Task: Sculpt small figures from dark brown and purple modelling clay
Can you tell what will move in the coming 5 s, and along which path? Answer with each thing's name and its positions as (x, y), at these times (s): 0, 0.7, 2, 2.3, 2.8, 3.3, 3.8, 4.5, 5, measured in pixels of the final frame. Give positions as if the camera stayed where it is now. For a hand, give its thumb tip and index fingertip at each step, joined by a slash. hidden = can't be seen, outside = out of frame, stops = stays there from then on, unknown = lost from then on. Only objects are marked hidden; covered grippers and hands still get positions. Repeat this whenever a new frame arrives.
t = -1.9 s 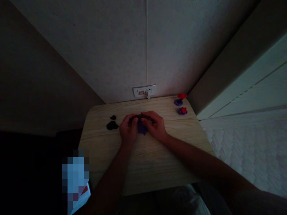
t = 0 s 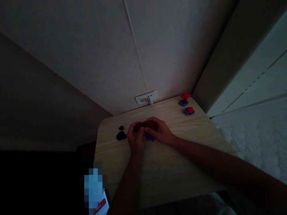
left hand: (143, 127)/(139, 123) (142, 125)/(141, 125) (137, 126)/(139, 126) (139, 126)/(140, 126) (144, 126)/(142, 126) (143, 126)/(142, 126) (141, 125)/(141, 127) (147, 127)/(140, 122) (146, 126)/(141, 120)
right hand: (145, 130)/(145, 124) (144, 131)/(144, 124) (145, 130)/(145, 126) (145, 131)/(146, 126) (145, 130)/(146, 127) (144, 130)/(147, 127) (145, 131)/(143, 126) (146, 124)/(148, 122) (146, 123)/(148, 122)

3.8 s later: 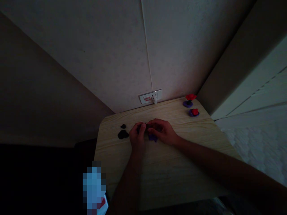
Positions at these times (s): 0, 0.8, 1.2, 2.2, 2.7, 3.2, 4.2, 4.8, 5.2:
large lump of dark brown clay: (144, 127) (145, 124) (146, 122) (148, 123) (148, 123) (147, 124) (147, 124) (147, 124) (150, 125)
left hand: (145, 124)/(145, 126) (151, 126)/(144, 121) (150, 125)/(144, 119) (146, 124)/(144, 121) (146, 124)/(145, 121) (145, 124)/(144, 122) (145, 125)/(143, 123) (146, 124)/(146, 121) (152, 127)/(151, 124)
right hand: (148, 130)/(147, 125) (151, 123)/(151, 121) (151, 123)/(152, 121) (151, 123)/(152, 121) (151, 123)/(151, 122) (150, 124)/(151, 123) (150, 124)/(151, 123) (150, 125)/(150, 122) (149, 128)/(150, 124)

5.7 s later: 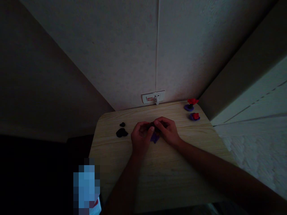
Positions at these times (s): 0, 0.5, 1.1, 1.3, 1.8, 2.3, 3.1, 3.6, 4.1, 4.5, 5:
left hand: (154, 127)/(149, 124) (152, 126)/(150, 125) (156, 128)/(152, 126) (155, 127)/(153, 126) (155, 127)/(150, 124) (152, 124)/(148, 123) (157, 128)/(151, 123) (155, 129)/(152, 125) (147, 124)/(143, 120) (149, 126)/(145, 117) (151, 129)/(147, 121)
right hand: (154, 122)/(154, 125) (154, 121)/(154, 126) (156, 120)/(156, 125) (156, 119)/(156, 126) (156, 119)/(156, 125) (156, 120)/(155, 125) (155, 120)/(155, 124) (154, 124)/(154, 128) (156, 121)/(156, 120) (150, 130)/(151, 117) (149, 133)/(151, 123)

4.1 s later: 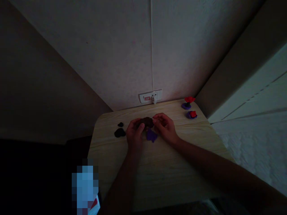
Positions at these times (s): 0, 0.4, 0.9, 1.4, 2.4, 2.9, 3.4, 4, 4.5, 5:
large lump of dark brown clay: (146, 122) (147, 121) (151, 126) (151, 127) (151, 127) (150, 127) (151, 126) (152, 126) (149, 126) (147, 126)
left hand: (144, 123)/(141, 119) (146, 125)/(142, 117) (148, 128)/(145, 120) (149, 130)/(148, 122) (147, 127)/(147, 123) (148, 128)/(147, 126) (148, 128)/(146, 120) (148, 126)/(148, 118) (143, 126)/(143, 120) (147, 127)/(142, 120)
right hand: (153, 120)/(154, 119) (148, 129)/(149, 116) (147, 133)/(148, 122) (149, 132)/(151, 131) (148, 132)/(156, 135) (147, 132)/(146, 125) (150, 130)/(148, 123) (150, 128)/(148, 123) (149, 130)/(148, 122) (150, 130)/(148, 126)

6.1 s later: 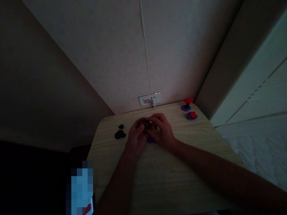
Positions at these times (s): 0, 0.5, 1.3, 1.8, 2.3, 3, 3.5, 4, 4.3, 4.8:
large lump of dark brown clay: (145, 124) (141, 129) (135, 135) (133, 135) (132, 132) (135, 134) (136, 133) (137, 131) (138, 130) (145, 126)
left hand: (145, 125)/(145, 119) (144, 127)/(142, 125) (136, 120)/(136, 135) (132, 120)/(135, 136) (132, 122)/(133, 136) (135, 120)/(133, 131) (131, 118)/(134, 134) (133, 121)/(134, 135) (132, 122)/(140, 127) (139, 126)/(143, 117)

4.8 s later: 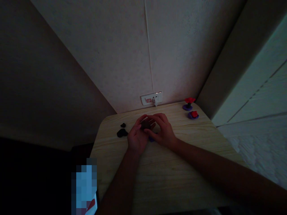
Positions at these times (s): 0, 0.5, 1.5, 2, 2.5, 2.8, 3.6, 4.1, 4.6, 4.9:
large lump of dark brown clay: (147, 125) (150, 134) (157, 135) (159, 133) (158, 132) hidden hidden hidden hidden (152, 126)
left hand: (141, 124)/(145, 115) (144, 133)/(148, 115) (146, 132)/(154, 118) (146, 130)/(155, 119) (142, 128)/(153, 118) (139, 126)/(150, 117) (137, 126)/(149, 117) (136, 125)/(149, 117) (138, 126)/(149, 117) (147, 123)/(152, 119)
right hand: (146, 130)/(147, 117) (145, 138)/(142, 128) (148, 134)/(149, 135) (150, 128)/(155, 137) (151, 127)/(154, 136) (151, 128)/(154, 137) (150, 126)/(152, 134) (152, 123)/(156, 135) (157, 122)/(154, 126) (151, 129)/(148, 120)

